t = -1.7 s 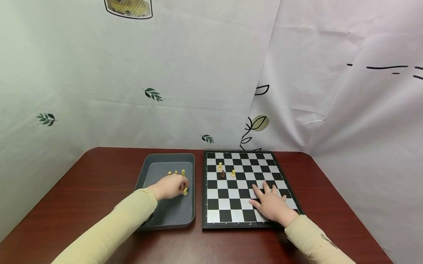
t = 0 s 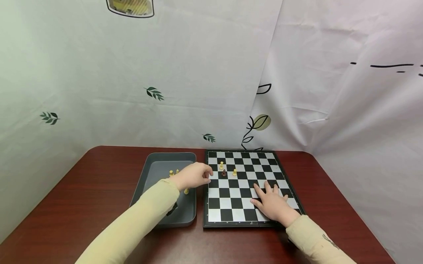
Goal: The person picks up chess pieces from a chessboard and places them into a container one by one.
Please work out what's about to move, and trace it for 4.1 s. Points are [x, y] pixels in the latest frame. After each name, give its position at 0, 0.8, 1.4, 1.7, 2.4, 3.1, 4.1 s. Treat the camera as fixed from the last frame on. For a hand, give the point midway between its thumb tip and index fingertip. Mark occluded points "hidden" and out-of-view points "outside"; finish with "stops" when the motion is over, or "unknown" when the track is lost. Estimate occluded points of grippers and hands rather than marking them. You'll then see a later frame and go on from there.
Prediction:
left hand: [208, 180] [217, 173] [221, 173] [222, 174] [221, 175] [219, 175] [213, 175]

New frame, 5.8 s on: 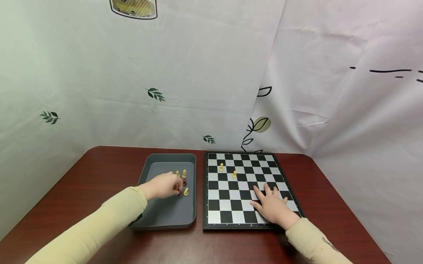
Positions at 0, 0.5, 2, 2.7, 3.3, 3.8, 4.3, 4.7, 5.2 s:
left hand: [175, 194] [173, 195] [179, 188] [201, 176] [213, 166] [217, 166] [218, 168] stops

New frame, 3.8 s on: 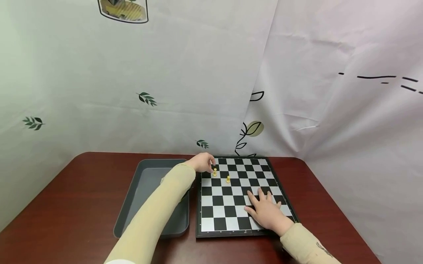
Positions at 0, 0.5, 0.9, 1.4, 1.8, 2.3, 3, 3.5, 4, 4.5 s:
tall cream chess piece: [215, 172] [215, 172] [215, 172] [216, 173] [219, 173] [215, 172] [206, 184] [196, 188] [184, 191] [172, 195]
left hand: [211, 171] [211, 172] [212, 174] [213, 175] [217, 173] [214, 175] [204, 186] [193, 191] [181, 193] [167, 198]

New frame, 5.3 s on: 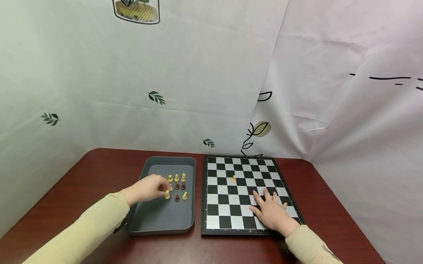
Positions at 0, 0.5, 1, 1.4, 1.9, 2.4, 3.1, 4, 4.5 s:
left hand: [163, 197] [165, 199] [165, 201] [164, 202] [162, 200] [166, 194] [182, 191] [214, 182] [223, 178]

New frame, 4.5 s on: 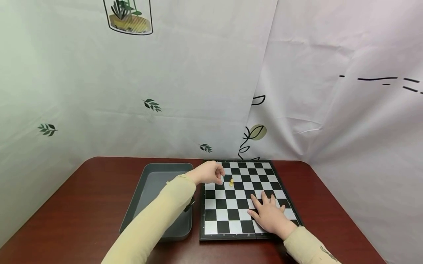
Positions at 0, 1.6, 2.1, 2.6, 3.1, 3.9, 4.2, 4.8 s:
cream chess pawn: [231, 183] [231, 183] [232, 182] [234, 180] [233, 184] [218, 191] [208, 194] [186, 203]
left hand: [220, 182] [229, 186] [229, 184] [232, 183] [231, 188] [216, 195] [206, 197] [183, 207]

